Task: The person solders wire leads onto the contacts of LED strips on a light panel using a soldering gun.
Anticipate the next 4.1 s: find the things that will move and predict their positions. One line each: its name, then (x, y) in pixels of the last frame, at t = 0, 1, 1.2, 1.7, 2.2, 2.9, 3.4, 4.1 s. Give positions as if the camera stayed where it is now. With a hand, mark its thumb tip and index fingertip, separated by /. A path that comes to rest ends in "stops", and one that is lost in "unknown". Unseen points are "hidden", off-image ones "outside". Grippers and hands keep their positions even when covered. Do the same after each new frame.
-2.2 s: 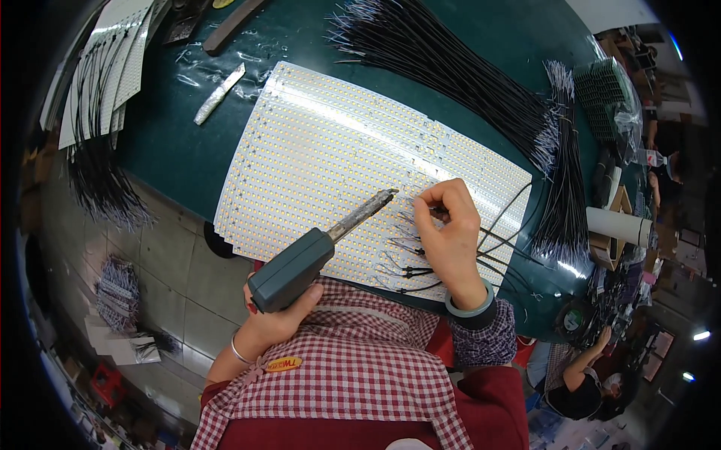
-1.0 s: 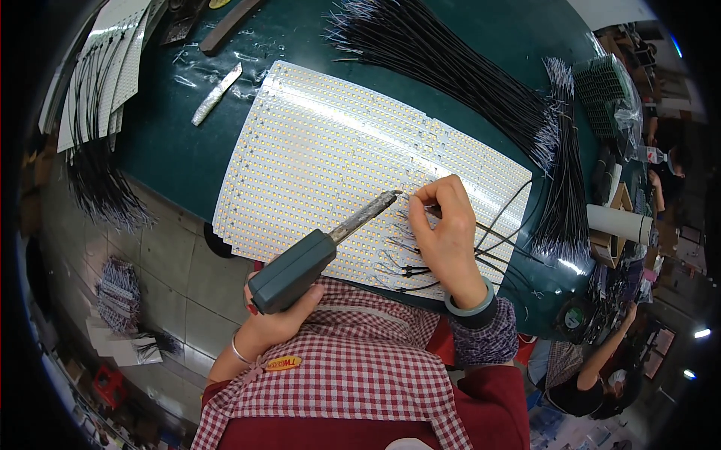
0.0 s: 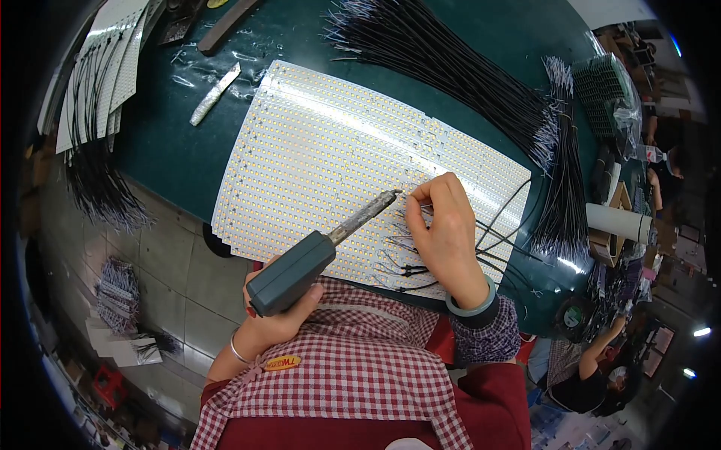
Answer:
dark green soldering gun: (318, 247) (235, 210) (228, 215) (224, 214) (254, 217) (323, 237) (333, 239) hidden
black wire lead: hidden hidden (367, 60) (461, 89) (486, 146) (505, 211) (500, 209) (499, 207)
left hand: (316, 291)/(311, 272) (264, 260)/(245, 218) (258, 261)/(236, 222) (253, 259)/(231, 221) (285, 267)/(271, 228) (321, 289)/(316, 258) (330, 282)/(326, 263) unknown

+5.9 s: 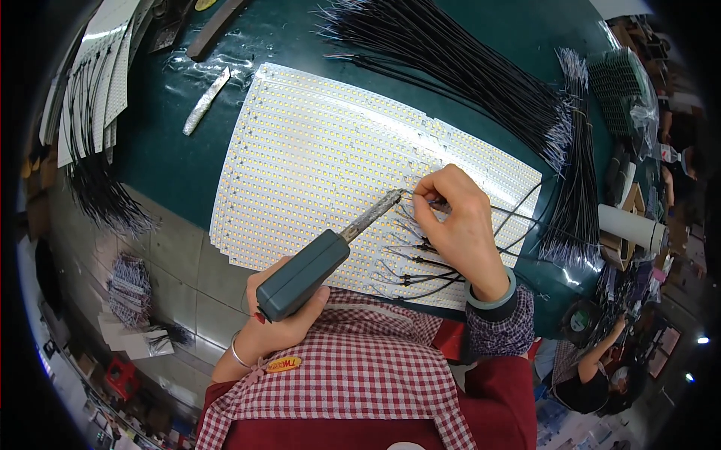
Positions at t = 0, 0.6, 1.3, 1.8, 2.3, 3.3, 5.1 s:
dark green soldering gun: (331, 246) (272, 232) (210, 224) (222, 219) (253, 220) (329, 227) (335, 229)
black wire lead: hidden (508, 211) (463, 196) (463, 196) (463, 196) hidden hidden
black wire lead: hidden hidden (326, 48) (479, 88) (666, 261) (529, 199) hidden
left hand: (321, 293)/(317, 280) (292, 293)/(283, 249) (241, 273)/(217, 229) (252, 270)/(230, 226) (282, 277)/(267, 235) (323, 280)/(321, 254) (332, 280)/(327, 267)

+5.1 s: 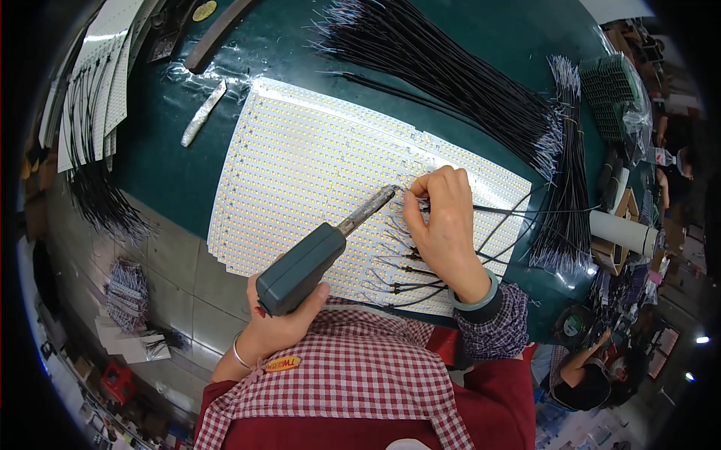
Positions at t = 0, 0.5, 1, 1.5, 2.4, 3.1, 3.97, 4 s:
dark green soldering gun: (328, 240) (303, 243) (255, 225) (218, 226) (278, 222) (325, 225) stops
black wire lead: (419, 100) (419, 100) (419, 100) (338, 72) (523, 202) (496, 223) stops
left hand: (325, 288)/(320, 276) (310, 292)/(305, 274) (278, 280)/(261, 241) (246, 271)/(224, 237) (295, 280)/(281, 241) (323, 279)/(319, 257) (326, 277)/(322, 266) (326, 277)/(321, 266)

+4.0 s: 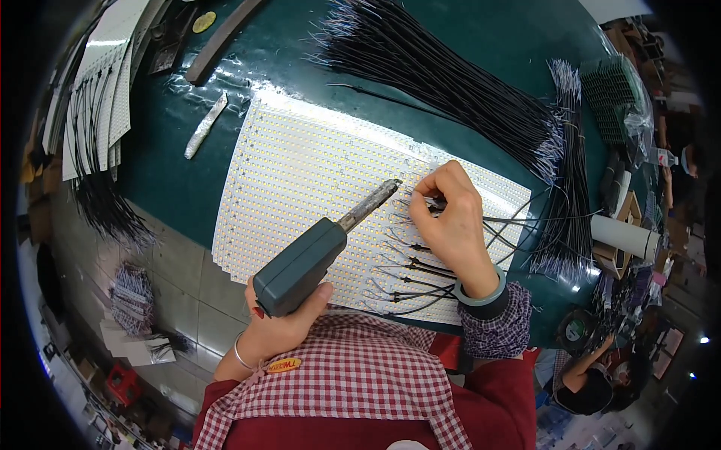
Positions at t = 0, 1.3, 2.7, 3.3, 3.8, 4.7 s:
dark green soldering gun: (329, 235) (333, 234) (249, 221) (259, 217) (335, 219) (335, 222)
black wire lead: (415, 107) (415, 107) (347, 85) (443, 153) (477, 145) (476, 142)
left hand: (327, 287)/(322, 275) (332, 284)/(325, 275) (273, 274)/(255, 238) (280, 272)/(265, 237) (334, 274)/(327, 258) (334, 277)/(327, 269)
right hand: (420, 196)/(427, 195) (414, 193)/(422, 186) (355, 86)/(353, 78) (415, 153)/(422, 149) (423, 181)/(428, 178) (422, 181)/(428, 179)

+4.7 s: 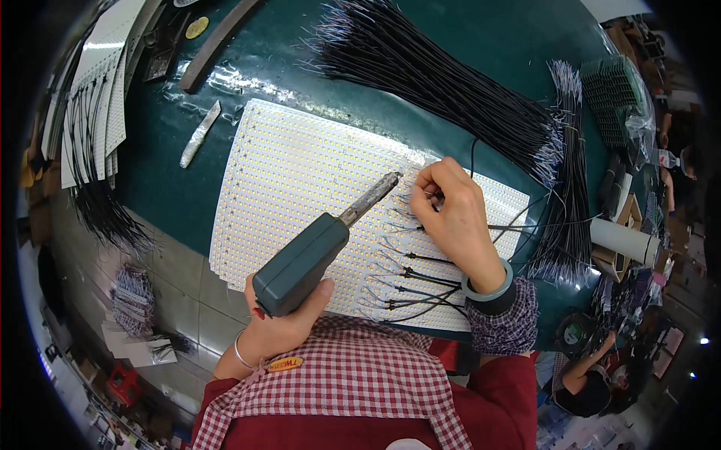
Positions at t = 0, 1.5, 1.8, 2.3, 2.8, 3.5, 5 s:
dark green soldering gun: (330, 231) (333, 228) (338, 229) (319, 228) (289, 219) (226, 214) (246, 220)
left hand: (329, 285)/(323, 277) (331, 281)/(326, 274) (335, 286)/(327, 267) (322, 285)/(315, 267) (296, 277)/(287, 247) (252, 265)/(234, 232) (274, 274)/(254, 237)

